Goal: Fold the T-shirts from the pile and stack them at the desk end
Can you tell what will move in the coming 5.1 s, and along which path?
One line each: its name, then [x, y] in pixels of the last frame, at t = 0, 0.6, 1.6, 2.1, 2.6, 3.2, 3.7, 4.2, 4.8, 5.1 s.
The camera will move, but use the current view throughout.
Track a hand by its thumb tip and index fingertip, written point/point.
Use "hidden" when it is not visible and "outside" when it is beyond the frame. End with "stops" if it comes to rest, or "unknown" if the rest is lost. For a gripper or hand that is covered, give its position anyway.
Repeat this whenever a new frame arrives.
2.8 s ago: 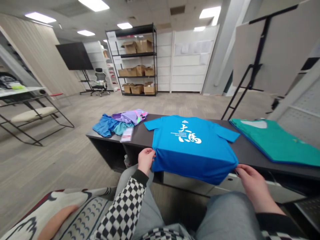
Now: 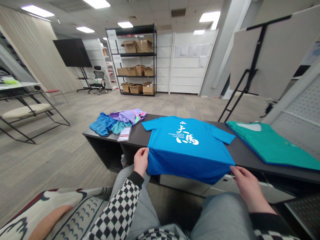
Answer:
bright blue T-shirt with white print: [188, 145] [188, 146] [183, 145] [185, 145] [182, 144] [182, 144] [182, 144] [182, 144] [182, 144] [179, 146]
left hand: [149, 148]/[149, 150] [149, 147]/[149, 151] [152, 148]/[148, 150] [150, 146]/[150, 149] [155, 135]/[157, 133] [172, 141]/[165, 130] [176, 137]/[171, 130] [177, 137]/[171, 130] [151, 125]/[149, 121] [197, 143]/[197, 138]
right hand: [230, 166]/[231, 168] [228, 166]/[229, 168] [229, 165]/[229, 169] [229, 165]/[228, 168] [215, 148]/[213, 144] [199, 142]/[205, 137] [195, 141]/[200, 136] unknown

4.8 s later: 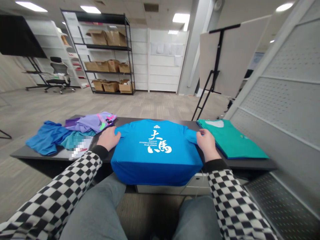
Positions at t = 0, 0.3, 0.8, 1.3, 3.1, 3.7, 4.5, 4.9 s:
bright blue T-shirt with white print: [156, 149] [155, 149] [157, 151] [157, 151] [142, 154] [149, 151] [145, 149] [146, 147]
left hand: [119, 132]/[117, 127] [168, 150]/[169, 142] [196, 163]/[197, 156] [139, 216]/[145, 216] [144, 226]/[150, 218] [145, 226]/[151, 219] [169, 171]/[166, 179] [172, 175]/[171, 184]
right hand: [199, 133]/[199, 130] [198, 133]/[199, 133] [196, 134]/[200, 135] [199, 130]/[200, 130] [128, 131]/[133, 132] [165, 123]/[165, 120] [162, 125]/[162, 126] [164, 120]/[165, 121]

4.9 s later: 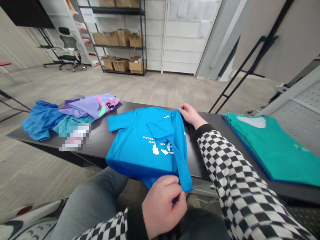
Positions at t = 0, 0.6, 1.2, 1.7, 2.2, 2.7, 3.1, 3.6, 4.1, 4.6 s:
left hand: [182, 193]/[180, 206] [185, 184]/[181, 194] [181, 194]/[183, 201] [183, 183]/[179, 187] [181, 178]/[178, 189] [182, 182]/[181, 184] [172, 186]/[173, 189] [174, 200]/[176, 199] [181, 178]/[173, 179] [178, 174]/[177, 182]
right hand: [179, 109]/[179, 111] [175, 114]/[178, 116] [179, 110]/[179, 113] [178, 112]/[178, 114] [182, 116]/[180, 116] stops

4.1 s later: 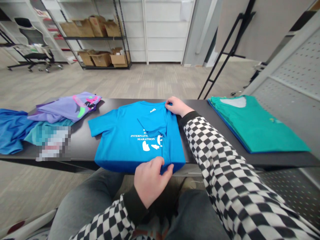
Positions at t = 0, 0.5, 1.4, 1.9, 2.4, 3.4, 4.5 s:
left hand: [170, 165]/[163, 168] [166, 162]/[166, 170] [161, 172]/[160, 178] [168, 175]/[170, 178] [163, 193]/[156, 196] [137, 115]/[136, 116] [175, 135]/[169, 119]
right hand: [167, 106]/[165, 106] [167, 106]/[165, 106] [164, 104]/[165, 105] [162, 103]/[163, 104] [162, 103]/[164, 104] [163, 104]/[165, 106] [159, 109]/[156, 105]

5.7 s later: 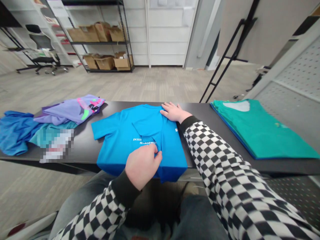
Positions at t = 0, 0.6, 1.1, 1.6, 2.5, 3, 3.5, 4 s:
left hand: [159, 151]/[156, 157] [151, 147]/[149, 153] [156, 169]/[153, 175] [155, 167]/[152, 179] [153, 175]/[152, 184] [157, 173]/[155, 177] [159, 181]/[158, 175] [151, 177]/[150, 182]

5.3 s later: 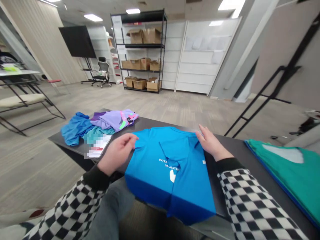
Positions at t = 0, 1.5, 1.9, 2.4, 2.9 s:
bright blue T-shirt with white print: [171, 167] [175, 170] stops
left hand: [136, 138]/[137, 142] [174, 125]/[173, 126] [168, 132]/[169, 132] [168, 128]/[167, 128] [168, 128]/[167, 128]
right hand: [196, 132]/[197, 126] [190, 143]/[191, 142] [195, 150]/[199, 149] [199, 149]/[204, 150] [201, 148]/[206, 149]

